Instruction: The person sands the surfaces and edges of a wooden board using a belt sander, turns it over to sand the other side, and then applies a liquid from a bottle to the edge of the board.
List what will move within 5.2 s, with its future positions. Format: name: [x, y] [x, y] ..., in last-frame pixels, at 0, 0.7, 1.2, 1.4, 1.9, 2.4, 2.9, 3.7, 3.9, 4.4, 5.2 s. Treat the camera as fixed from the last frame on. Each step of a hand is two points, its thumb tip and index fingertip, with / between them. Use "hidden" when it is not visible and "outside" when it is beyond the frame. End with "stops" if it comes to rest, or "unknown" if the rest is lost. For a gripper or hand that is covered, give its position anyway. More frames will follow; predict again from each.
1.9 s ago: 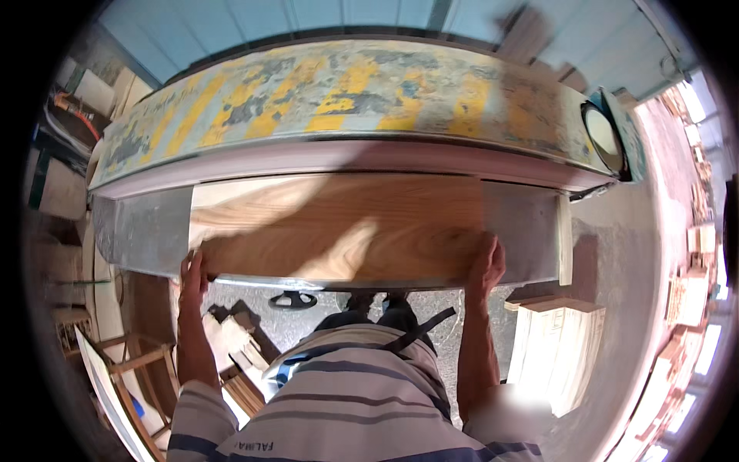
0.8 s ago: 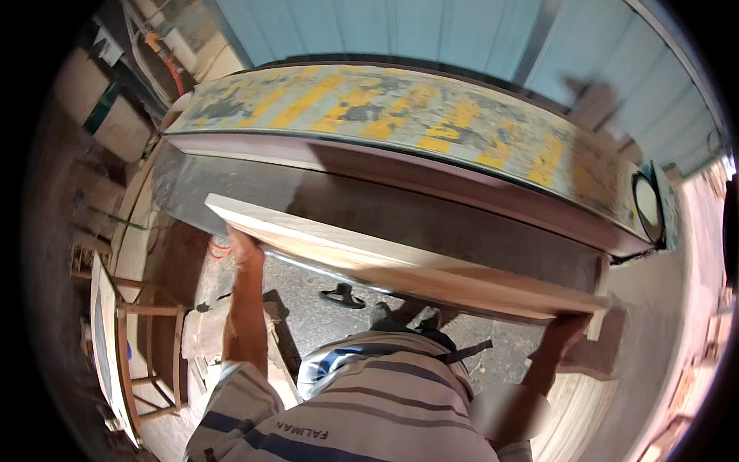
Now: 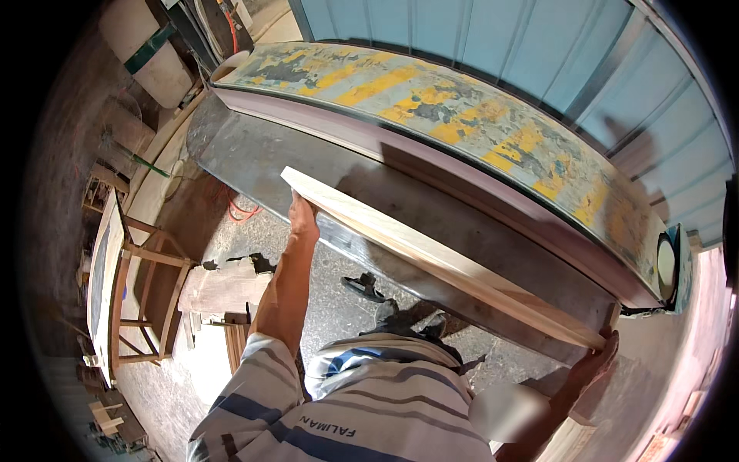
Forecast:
wooden board with engraved pattern: [439, 261] [445, 263] [477, 280] [487, 283] [461, 274] [460, 270] [475, 286] [474, 280] [477, 280] [493, 262] [466, 249]
left hand: [293, 185]/[306, 187] [371, 246]/[368, 204] [497, 335]/[527, 306] [534, 360]/[568, 341] [396, 289]/[393, 270] [285, 192]/[287, 185] [330, 206]/[323, 204] [313, 236]/[294, 228] [337, 242]/[324, 238] [362, 218]/[342, 215] [309, 192]/[301, 199]
right hand: [617, 343]/[614, 329] [618, 344]/[613, 327] [610, 342]/[599, 327] [611, 340]/[601, 323] [565, 337]/[581, 321] [554, 335]/[564, 322] [561, 351]/[563, 350] [570, 348]/[574, 344] [574, 344]/[576, 340] [596, 325]/[591, 321] [562, 304]/[561, 300]

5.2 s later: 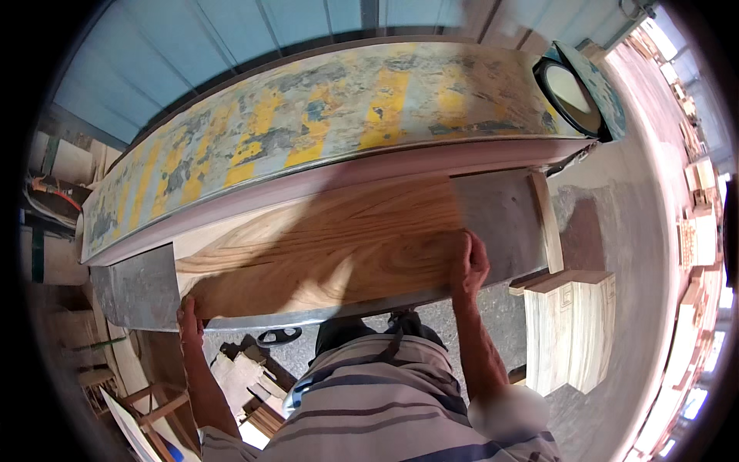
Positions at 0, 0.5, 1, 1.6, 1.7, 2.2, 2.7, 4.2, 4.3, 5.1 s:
wooden board with engraved pattern: [326, 254] [341, 240] [345, 240] [352, 241] [348, 241] [340, 240] [354, 240] [321, 290] [322, 289] [359, 254]
left hand: [186, 296]/[189, 302] [205, 296]/[200, 298] [220, 290]/[214, 293] [211, 299]/[209, 300] [209, 297]/[208, 300] [216, 292]/[213, 295] [216, 288]/[215, 285] [180, 338]/[188, 341] [179, 335]/[188, 336] [164, 291]/[170, 278]
right hand: [465, 240]/[464, 234] [483, 221]/[482, 219] [527, 219]/[517, 215] [523, 218]/[511, 217] [520, 218]/[508, 216] [523, 213]/[514, 209] [511, 232]/[511, 226] [462, 255]/[462, 248] [460, 251]/[461, 245] [531, 231]/[528, 217]

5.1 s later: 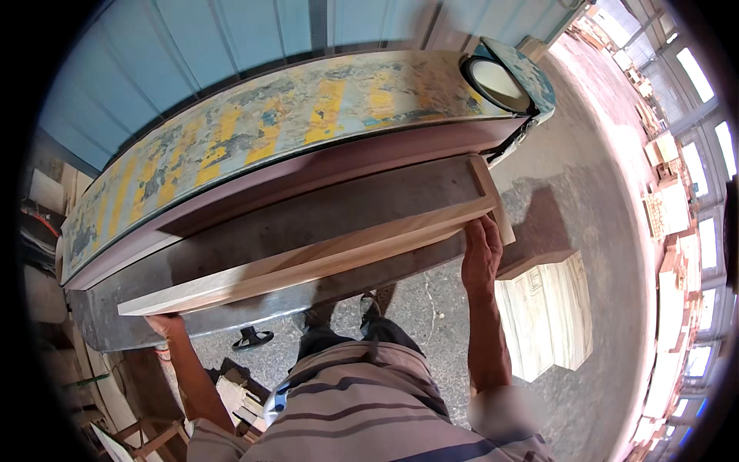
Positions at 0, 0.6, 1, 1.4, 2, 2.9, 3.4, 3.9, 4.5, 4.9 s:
wooden board with engraved pattern: [318, 261] [264, 278] [257, 288] [298, 273] [354, 312] [332, 312] [471, 284] [527, 324] [524, 363] [536, 364]
left hand: [142, 306]/[147, 295] [148, 320]/[159, 308] [128, 316]/[133, 310] [126, 319]/[126, 311] [229, 358]/[234, 339] [251, 346]/[263, 315] [422, 319]/[417, 272] [487, 355]/[488, 329] [460, 350]/[464, 334] [471, 352]/[476, 334]
right hand: [475, 224]/[473, 212] [497, 196]/[485, 187] [501, 198]/[480, 192] [491, 205]/[469, 200] [494, 282]/[475, 265] [511, 345]/[488, 330] [509, 373]/[496, 352] [588, 373]/[581, 347] [589, 389]/[578, 368] [597, 386]/[591, 366]

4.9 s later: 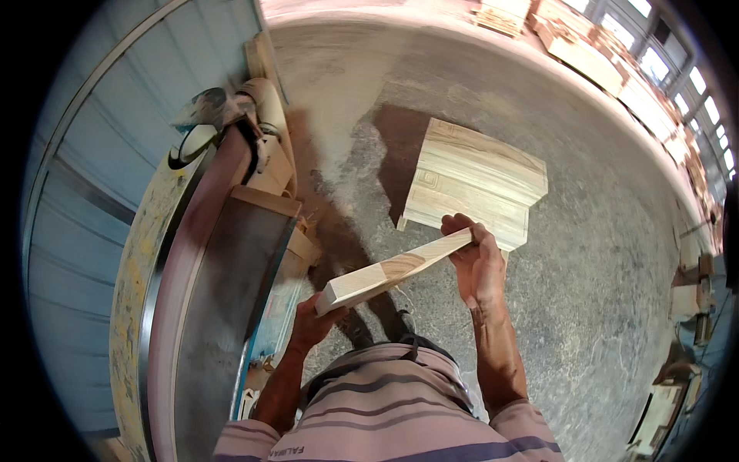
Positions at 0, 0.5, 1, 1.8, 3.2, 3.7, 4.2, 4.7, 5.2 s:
wooden board with engraved pattern: [395, 271] [248, 207] [336, 282] [329, 276] [317, 271] stops
left hand: [343, 311]/[336, 295] [283, 288]/[268, 262] [287, 299]/[298, 288] [281, 277]/[288, 277] stops
right hand: [483, 225]/[458, 214] [497, 233]/[492, 229] [516, 263]/[497, 266] [476, 273]/[468, 270] [461, 273]/[451, 271] [458, 273]/[449, 272] [458, 274]/[446, 272] [459, 273]/[447, 273] [453, 276]/[444, 278]

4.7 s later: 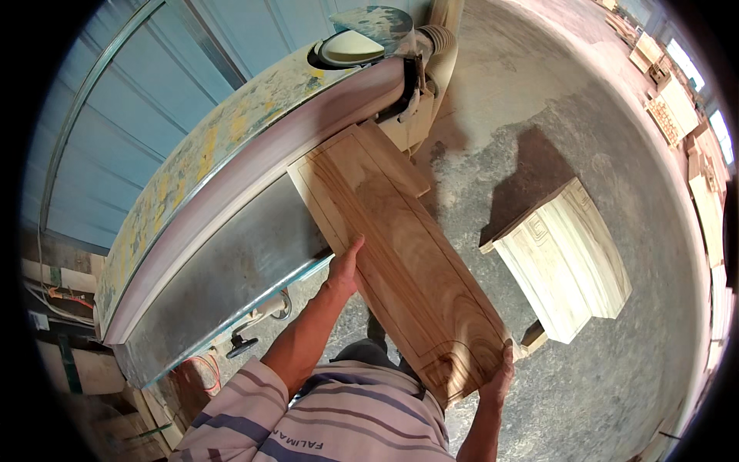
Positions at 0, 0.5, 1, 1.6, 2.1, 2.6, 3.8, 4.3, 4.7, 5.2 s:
wooden board with engraved pattern: [400, 259] [399, 256] [398, 264] [403, 267] [424, 298] [425, 274] [478, 343] [495, 350] [476, 316] [442, 207]
left hand: [361, 237]/[361, 240] [357, 236]/[362, 236] [344, 235]/[359, 237] [341, 225]/[354, 229] [361, 267]/[372, 268] [356, 236]/[374, 221] [424, 335]/[431, 318] [433, 334]/[440, 316] [428, 323]/[431, 302] [355, 232]/[371, 210]
right hand: [513, 348]/[502, 337] [506, 346]/[496, 339] [496, 342]/[491, 334] [486, 331]/[481, 323] [511, 365]/[509, 356] [529, 375]/[509, 371] [558, 370]/[547, 350] [476, 375]/[517, 356] [539, 374]/[567, 366] [514, 366]/[512, 362]

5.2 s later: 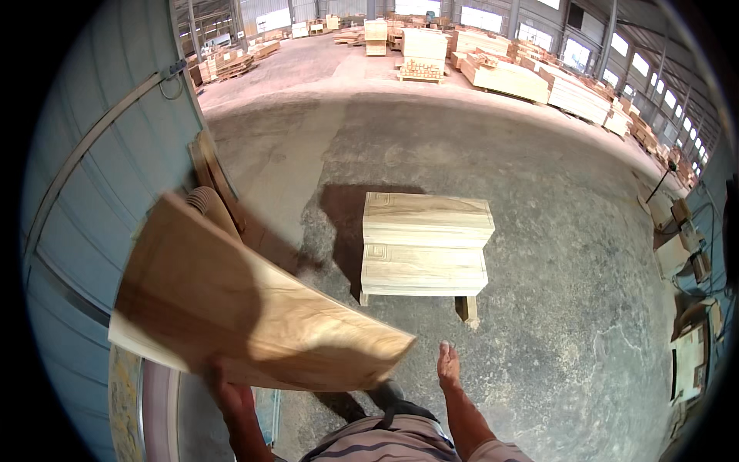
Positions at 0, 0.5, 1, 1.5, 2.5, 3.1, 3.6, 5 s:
wooden board with engraved pattern: [248, 312] [311, 356] [319, 373] [305, 371] [290, 360] [292, 358] [292, 360] [319, 362]
left hand: [214, 364]/[217, 346] [239, 381]/[247, 365] [256, 387]/[265, 381] [275, 379]/[285, 376] [259, 368]/[269, 370] [258, 365]/[268, 367] [261, 369]/[270, 369] [261, 377]/[274, 370]
right hand: [442, 344]/[444, 344] [481, 316]/[461, 315] [456, 333]/[451, 329] [434, 340]/[431, 335] [414, 337]/[409, 337] [414, 337]/[406, 336] [418, 337]/[408, 338] [420, 344]/[412, 344]

